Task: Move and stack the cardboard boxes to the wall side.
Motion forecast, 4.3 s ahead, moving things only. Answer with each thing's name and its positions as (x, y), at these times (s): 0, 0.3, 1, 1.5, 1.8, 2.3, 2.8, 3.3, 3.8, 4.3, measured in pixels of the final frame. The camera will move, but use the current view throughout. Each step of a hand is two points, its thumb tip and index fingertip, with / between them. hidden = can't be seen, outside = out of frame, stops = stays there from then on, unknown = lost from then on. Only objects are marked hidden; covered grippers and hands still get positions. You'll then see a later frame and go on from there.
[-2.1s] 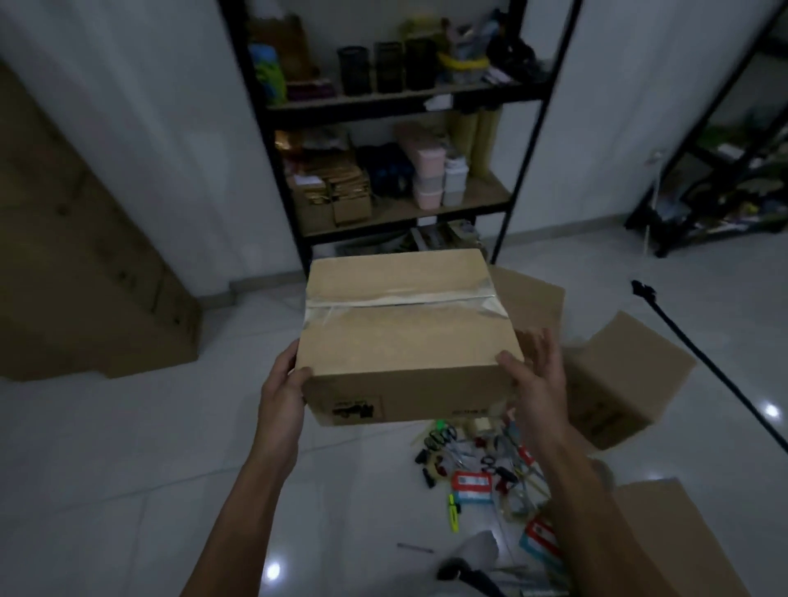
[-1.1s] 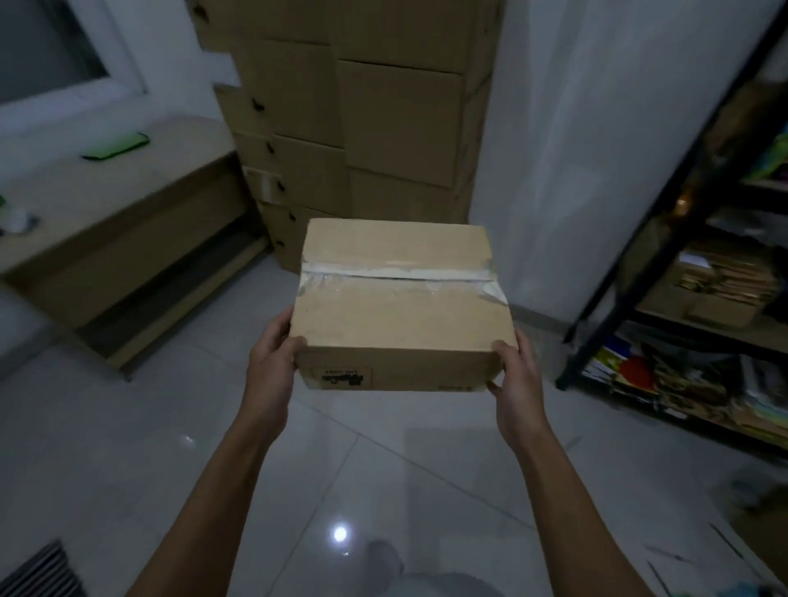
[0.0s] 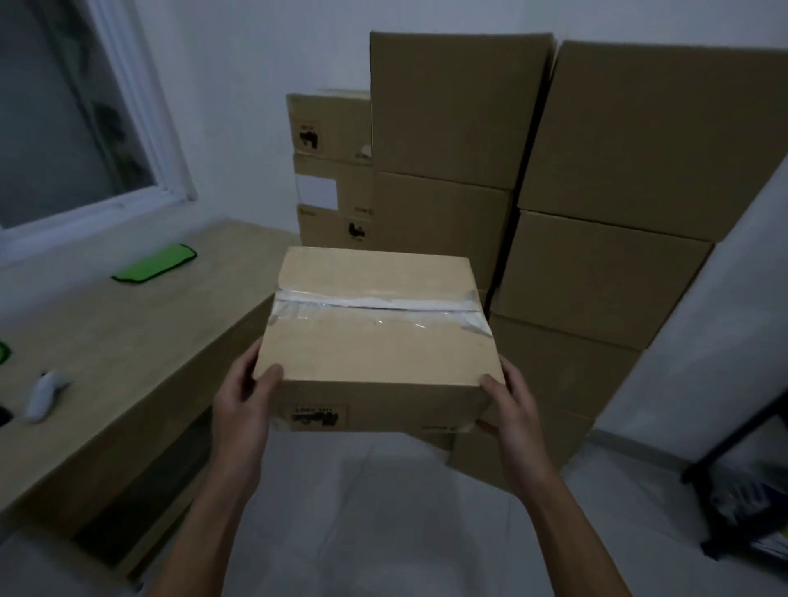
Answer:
small flat cardboard box with shiny tape: (379, 338) (362, 260) (320, 106) (360, 73) (378, 84) (395, 89) (389, 89) (387, 75) (387, 75) hidden
left hand: (273, 364)/(262, 335) (249, 242)/(245, 223) (178, 70)/(175, 56) (223, 26)/(228, 19) (264, 36)/(245, 5) (299, 56)/(280, 15) (301, 77)/(277, 34) (313, 165)/(323, 166) (378, 274)/(384, 282) (516, 396)/(516, 406)
right hand: (485, 376)/(486, 351) (421, 261)/(425, 245) (301, 81)/(309, 64) (311, 30)/(327, 26) (325, 40)/(354, 9) (354, 88)/(356, 45) (353, 92)/(357, 60) (350, 181)/(364, 171) (426, 334)/(443, 334) (608, 561)/(635, 580)

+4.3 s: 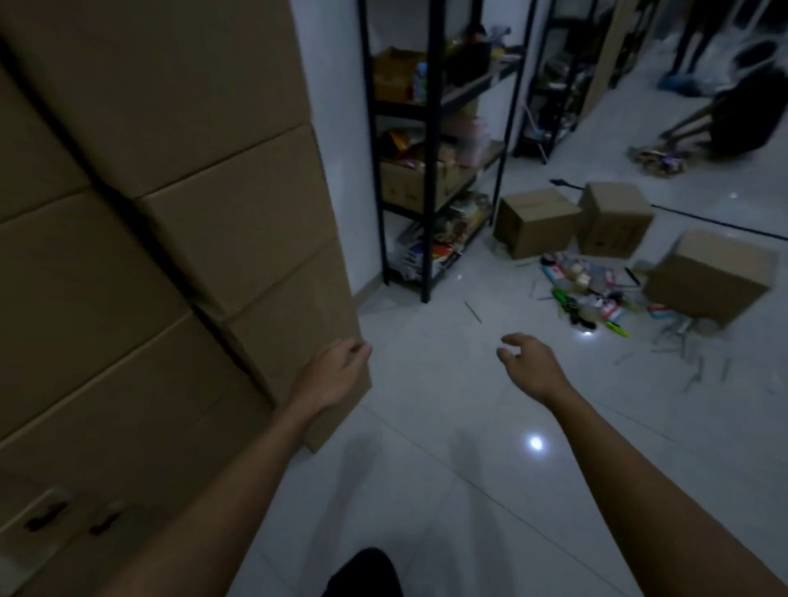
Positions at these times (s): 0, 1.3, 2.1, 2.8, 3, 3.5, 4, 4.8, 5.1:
plain brown cardboard box: (712, 277) (712, 277) (712, 277) (712, 277) (712, 277) (711, 272) (737, 227) (661, 181) (614, 190)
left hand: (367, 346)/(367, 352) (636, 206)/(626, 211) (679, 201)/(677, 205) (704, 231)/(706, 233) (701, 238)/(697, 240) (692, 244)/(680, 245) (723, 203)/(710, 203) (678, 159)/(660, 163) (633, 163)/(610, 174)
right hand: (499, 351)/(504, 342) (726, 237)/(725, 241) (758, 220)/(757, 224) (769, 258)/(768, 262) (772, 263)/(773, 266) (772, 269)/(765, 275) outside (739, 140)/(727, 147) (671, 139)/(660, 149)

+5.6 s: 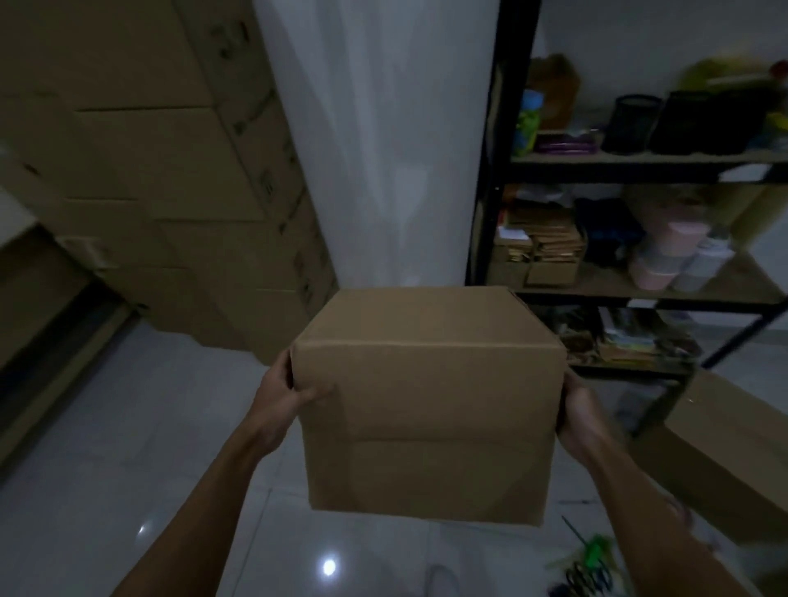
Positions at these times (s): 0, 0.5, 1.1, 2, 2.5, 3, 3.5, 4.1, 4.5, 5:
plain brown cardboard box: (427, 400) (380, 371) (381, 336) (381, 346) (378, 338) (377, 330) (367, 331) stops
left hand: (341, 388)/(315, 347) (288, 316)/(290, 313) (320, 299)/(317, 286) (349, 343)/(340, 321) (332, 361)/(345, 330) (338, 340)/(347, 313) (355, 314)/(350, 302) (461, 326)/(453, 314) (585, 343)/(576, 326) outside/(770, 422)
right hand: (560, 372)/(538, 357) (455, 301)/(438, 309) (414, 294)/(423, 289) (391, 346)/(407, 326) (392, 358)/(403, 328) (387, 347)/(407, 321) (417, 322)/(438, 311) (546, 364)/(571, 361) (713, 412)/(736, 413) outside

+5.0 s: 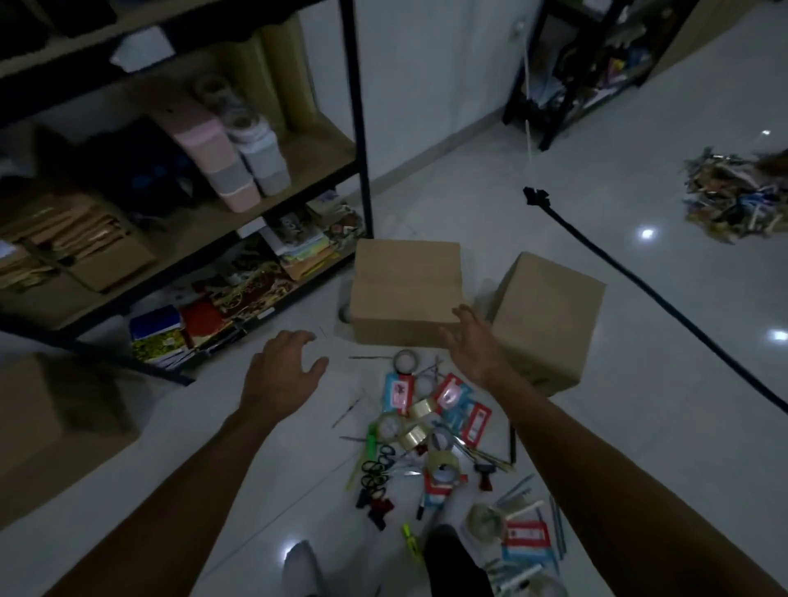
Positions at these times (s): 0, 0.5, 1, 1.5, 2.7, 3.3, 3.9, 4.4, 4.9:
brown cardboard box with printed side: (545, 322) (545, 322) (541, 319) (537, 321) (553, 327) (549, 346) (557, 351) (488, 343) (175, 505)
left hand: (325, 358)/(314, 340) (462, 331)/(450, 325) (512, 337)/(500, 325) (505, 326)/(493, 301) (525, 313)/(513, 317) (512, 343)/(502, 328) (512, 341)/(499, 327) (404, 358)/(383, 326) outside
right hand: (442, 329)/(455, 310) (527, 345)/(540, 335) (574, 358)/(595, 360) (545, 366)/(550, 374) (628, 333)/(637, 335) (606, 361)/(614, 358) (630, 390)/(637, 380) (614, 390)/(615, 371) (351, 596)/(375, 504)

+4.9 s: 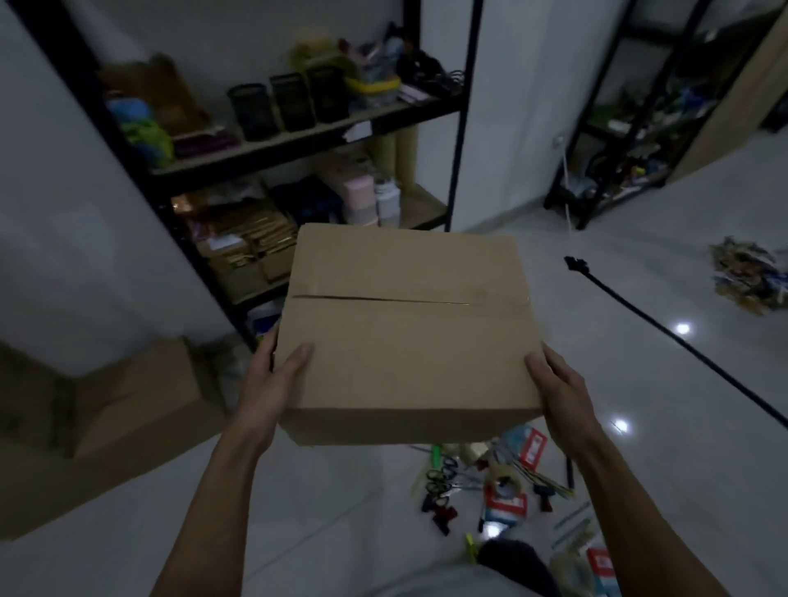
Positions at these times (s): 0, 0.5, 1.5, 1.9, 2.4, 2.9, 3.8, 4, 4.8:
brown cardboard box with printed side: (410, 332) (249, 412) (85, 369) (94, 364) (111, 368) (102, 369) (94, 375) stops
left hand: (306, 339)/(287, 317) (62, 486)/(53, 462) outside outside (23, 393)/outside (48, 424)/(41, 372) (48, 383)/(46, 374) (71, 373)/(72, 365) (308, 281)/(308, 271)
right hand: (528, 353)/(524, 340) (351, 385)/(347, 371) (124, 326)/(135, 312) (127, 330)/(132, 320) (136, 338)/(152, 328) (142, 345)/(151, 339) (162, 337)/(175, 335) (208, 328)/(223, 324) (429, 265)/(437, 260)

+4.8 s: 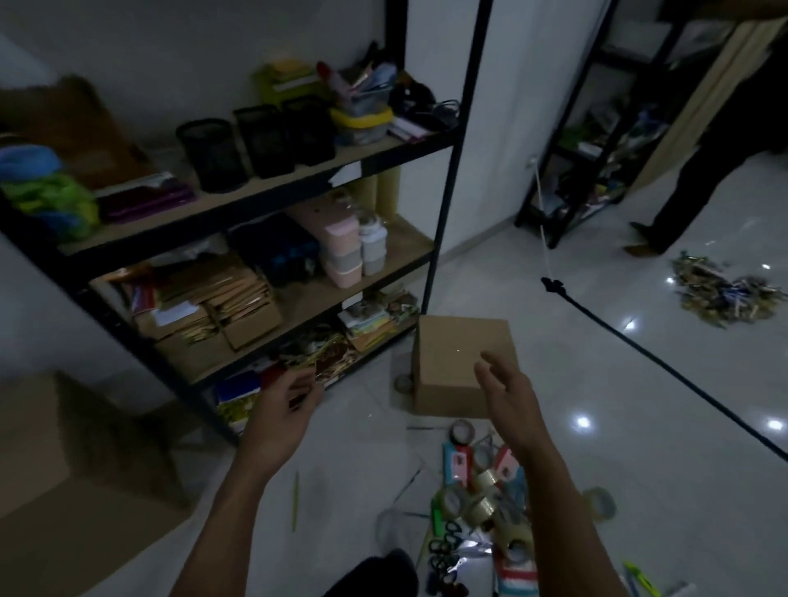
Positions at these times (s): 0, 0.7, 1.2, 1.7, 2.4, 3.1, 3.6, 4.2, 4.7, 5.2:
brown cardboard box with taped top: (464, 364) (464, 364) (464, 364) (457, 376) (476, 350) (474, 315) (306, 391) (7, 545) outside outside
left hand: (320, 387)/(318, 370) (467, 291)/(466, 286) (470, 311)/(470, 308) (439, 351)/(420, 351) (460, 327)/(449, 322) (494, 310)/(459, 300) (198, 547)/(121, 532) outside outside outside
right hand: (479, 362)/(481, 348) (583, 295)/(581, 293) (533, 313)/(529, 315) (508, 346)/(510, 346) (543, 309)/(538, 312) (593, 234)/(571, 248) (427, 296)/(423, 312) (87, 390)/(45, 438) outside outside

